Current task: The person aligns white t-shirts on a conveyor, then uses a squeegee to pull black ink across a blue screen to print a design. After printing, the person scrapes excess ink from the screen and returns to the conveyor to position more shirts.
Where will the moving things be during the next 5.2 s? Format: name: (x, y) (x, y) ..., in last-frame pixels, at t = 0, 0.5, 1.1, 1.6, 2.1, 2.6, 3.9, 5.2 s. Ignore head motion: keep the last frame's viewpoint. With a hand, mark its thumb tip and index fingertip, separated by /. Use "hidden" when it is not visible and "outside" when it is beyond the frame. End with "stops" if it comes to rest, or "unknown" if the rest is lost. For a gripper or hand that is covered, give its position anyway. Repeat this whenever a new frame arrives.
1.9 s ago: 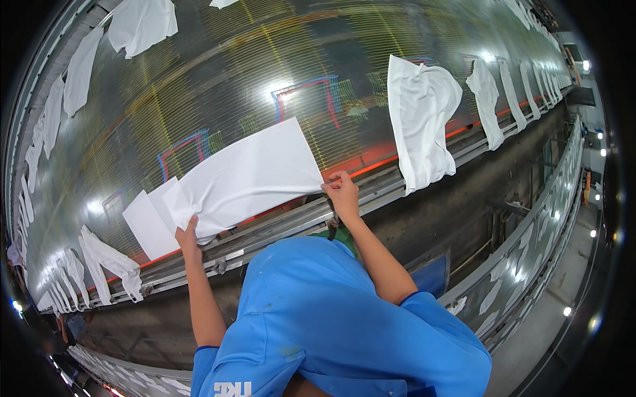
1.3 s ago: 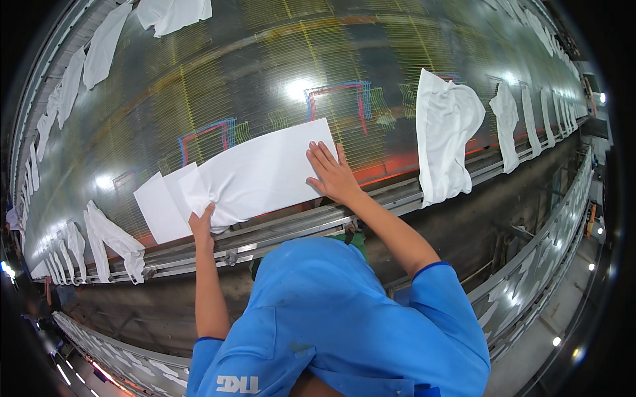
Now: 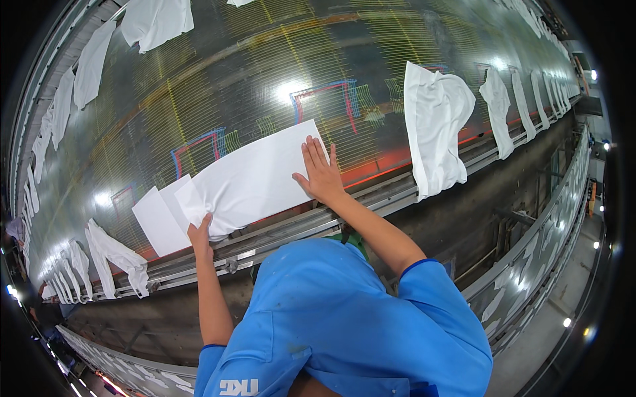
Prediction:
white fabric shirt panel: (252, 181) (253, 181) (257, 179) (257, 180) (250, 184) (241, 189) (260, 182) (272, 175)
left hand: (210, 214)/(203, 215) (209, 214)/(202, 214) (208, 214)/(200, 215) (205, 213)/(197, 213) (192, 209)/(193, 213) (184, 210)/(184, 214) (270, 222)/(267, 224) (216, 175)/(214, 176)
right hand: (297, 173)/(308, 142) (295, 183)/(307, 151) (318, 204)/(322, 186) (334, 193)/(340, 186) (280, 174)/(277, 144) (253, 180)/(245, 161) (234, 159)/(240, 153) (300, 206)/(311, 202)

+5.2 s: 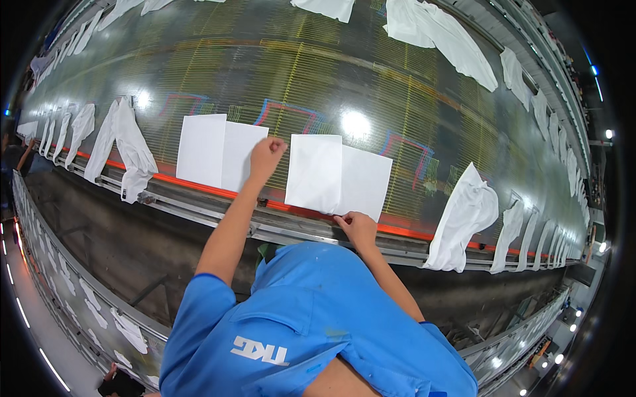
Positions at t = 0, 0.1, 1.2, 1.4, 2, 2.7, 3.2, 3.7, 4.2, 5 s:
white fabric shirt panel: (463, 215) (463, 215) (463, 215) (463, 215) (463, 215) (463, 215) (463, 215) (463, 215) (478, 220) (482, 227)
left hand: (286, 146)/(281, 146) (290, 136)/(282, 137) (319, 166)/(313, 147) (338, 173)/(333, 145) (316, 155)/(309, 130) (313, 143)/(306, 119) (356, 196)/(354, 180) (420, 237)/(411, 233) (433, 233)/(431, 230) (429, 233)/(425, 218)
right hand: (336, 217)/(344, 220) (330, 218)/(339, 221) (338, 219)/(339, 220) (349, 223)/(350, 223) (313, 190)/(321, 166) (360, 177)/(358, 170) (421, 238)/(419, 235) (462, 242)/(462, 238) (462, 232)/(456, 228) (505, 219)/(493, 207)

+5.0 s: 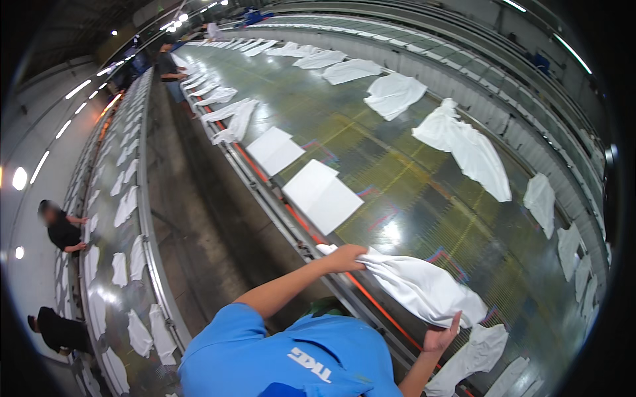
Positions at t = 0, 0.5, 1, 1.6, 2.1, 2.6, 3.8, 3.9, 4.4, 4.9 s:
white fabric shirt panel: (417, 285) (423, 302) (400, 290) (391, 288) (372, 281) (367, 272) (371, 274) (372, 273) (377, 259) (391, 237)
left hand: (364, 272)/(368, 260) (410, 299)/(416, 287) (374, 264)/(378, 260) (349, 257)/(349, 260) (337, 242)/(340, 247) (326, 252)/(330, 254) (331, 238)/(332, 250) (330, 239)/(331, 251) (332, 210)/(333, 218) (361, 195)/(355, 204)
right hand: (462, 313)/(455, 300) (413, 312)/(424, 304) (441, 320)/(441, 318) (430, 338)/(428, 337) (431, 330)/(429, 330) (422, 325)/(419, 325) (439, 328)/(433, 327) (438, 328)/(432, 327) (432, 304)/(426, 304) (436, 268)/(440, 272)

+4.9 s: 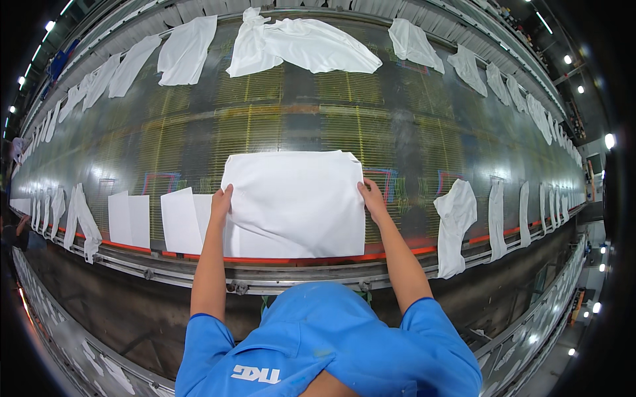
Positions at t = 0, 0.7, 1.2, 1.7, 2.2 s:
white fabric shirt panel: (294, 203) (289, 208) (289, 214) (288, 216) (288, 220)
left hand: (231, 184)/(233, 195) (217, 209)/(215, 208) (222, 224)/(217, 221) (219, 228)/(217, 224) (222, 234)/(218, 230)
right hand: (358, 184)/(363, 180) (355, 224)/(355, 214) (349, 238)/(349, 230) (350, 245)/(350, 236) (349, 253)/(350, 244)

